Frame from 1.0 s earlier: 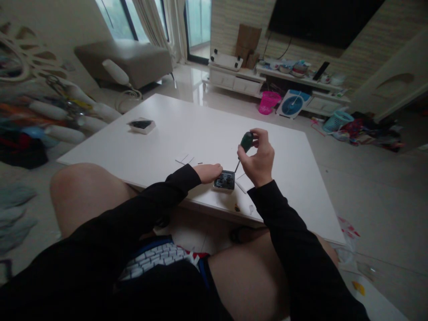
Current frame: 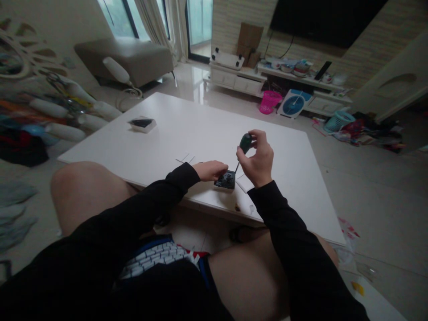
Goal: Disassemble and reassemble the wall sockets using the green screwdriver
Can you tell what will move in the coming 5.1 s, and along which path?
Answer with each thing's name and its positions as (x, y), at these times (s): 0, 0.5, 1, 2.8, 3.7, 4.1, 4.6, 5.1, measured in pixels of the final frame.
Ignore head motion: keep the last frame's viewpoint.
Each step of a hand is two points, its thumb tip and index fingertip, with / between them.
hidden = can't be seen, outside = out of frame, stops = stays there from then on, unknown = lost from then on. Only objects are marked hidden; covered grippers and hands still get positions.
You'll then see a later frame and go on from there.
left hand: (217, 177)/(220, 178) (218, 174)/(225, 175) (197, 156)/(195, 152) unknown

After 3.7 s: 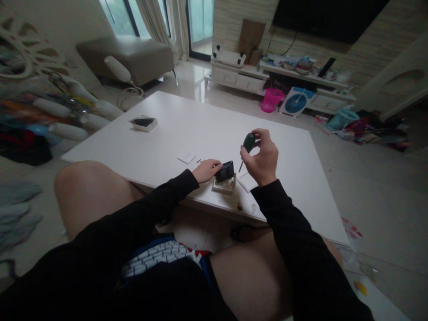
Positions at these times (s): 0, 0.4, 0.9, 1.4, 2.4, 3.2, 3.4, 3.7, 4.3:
black switch module: (225, 171) (223, 175) (225, 175) (225, 175) (225, 175) (234, 178) (232, 177) (229, 177) (225, 176)
small screws: (200, 160) (200, 160) (200, 160) (202, 162) (222, 167) hidden hidden hidden hidden
left hand: (222, 165)/(220, 173) (221, 167)/(220, 173) (197, 159)/(198, 158) (205, 164)/(205, 162) (220, 168)/(221, 169) (227, 178)/(228, 180) (226, 180)/(228, 182) (223, 175)/(226, 177) (223, 171)/(225, 172)

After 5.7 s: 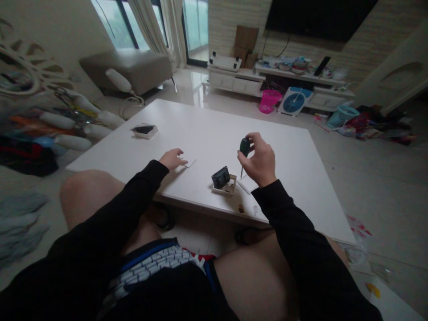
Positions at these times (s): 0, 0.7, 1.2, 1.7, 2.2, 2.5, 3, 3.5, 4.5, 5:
green screwdriver: (244, 150) (249, 149) (253, 147) (253, 147) (254, 147) (253, 147) (253, 147) (253, 147) (253, 164) (256, 172)
white switch rocker plate: (189, 163) (192, 162) (195, 162) (228, 174) (231, 179) hidden hidden hidden hidden hidden
right hand: (242, 152)/(243, 141) (246, 152)/(248, 140) (250, 150)/(253, 137) (251, 150)/(254, 137) (251, 150)/(254, 137) (250, 150)/(253, 137) (250, 150)/(252, 138) (250, 150)/(252, 138) (252, 171)/(251, 167) (255, 180)/(257, 177)

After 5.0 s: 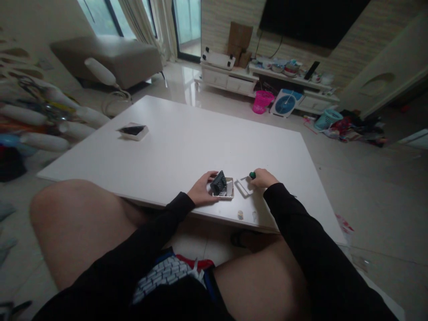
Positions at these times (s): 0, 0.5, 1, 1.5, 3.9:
green screwdriver: (253, 176) (247, 166) (234, 172) (242, 169) (241, 173)
white mounting box: (224, 191) (224, 192) (224, 195) (223, 194) (116, 141)
white cover frame: (245, 187) (242, 172) (221, 181) (221, 184) hidden
left hand: (220, 199)/(219, 174) (218, 199)/(219, 172) (218, 199)/(215, 167) (219, 199)/(218, 171) (146, 143)/(141, 138)
right hand: (252, 183)/(253, 180) (243, 173)/(244, 174) (230, 177)/(232, 178) (236, 174)/(238, 175) (236, 177)/(238, 178)

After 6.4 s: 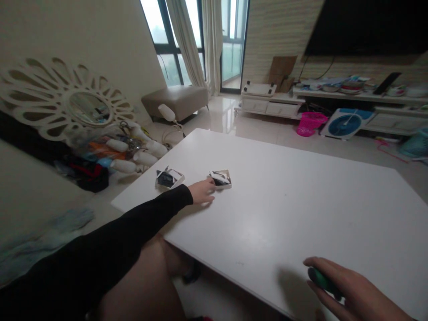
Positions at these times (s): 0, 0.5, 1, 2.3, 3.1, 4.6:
green screwdriver: (324, 283) (319, 285) (308, 274) (293, 274) (290, 281) (289, 284)
white mounting box: (221, 183) (246, 230) (253, 240) (257, 252) (264, 257) (266, 258)
black and white socket module: (219, 179) (245, 221) (251, 229) (255, 217) (238, 215) (238, 215)
white cover frame: (219, 177) (248, 218) (255, 226) (261, 215) (244, 213) (243, 215)
left hand: (212, 198)/(217, 195) (226, 222)/(234, 212) (240, 247)/(249, 211) (246, 211)/(242, 215) (233, 207)/(228, 210) (230, 204)/(230, 204)
right hand: (312, 283)/(302, 275) (311, 288)/(300, 283) (318, 289)/(294, 268) (290, 279)/(283, 273) (289, 284)/(285, 282) (290, 290)/(285, 286)

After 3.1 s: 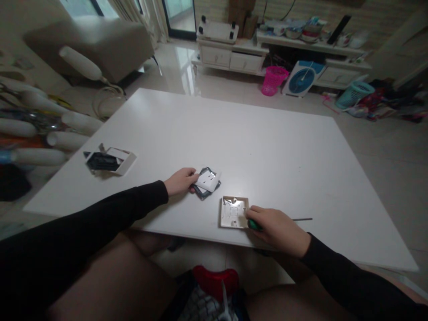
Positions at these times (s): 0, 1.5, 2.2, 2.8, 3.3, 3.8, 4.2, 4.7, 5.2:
green screwdriver: (255, 224) (254, 226) (253, 227) (253, 228) (253, 228) (252, 228) (253, 227) (254, 233) (262, 229)
white mounting box: (234, 212) (236, 213) (236, 212) (235, 213) (235, 213) (235, 213) (235, 212) (231, 210) (226, 208)
black and white socket module: (207, 183) (206, 183) (206, 183) (206, 183) (209, 180) (206, 173) (213, 170) stops
white cover frame: (208, 180) (206, 182) (184, 167) stops
left hand: (201, 176)/(196, 181) (197, 174)/(198, 175) (175, 163)/(175, 161) (185, 183)/(203, 170) (202, 178)/(209, 175) (201, 171)/(200, 170) (202, 178)/(200, 170) (222, 239)/(228, 187) (220, 222)/(226, 197)
right hand: (254, 226)/(251, 226) (255, 230)/(251, 228) (255, 231)/(251, 229) (254, 231)/(250, 230) (254, 231)/(250, 230) (255, 232)/(251, 231) (255, 230)/(251, 229) (250, 234)/(246, 232) (252, 228)/(241, 213)

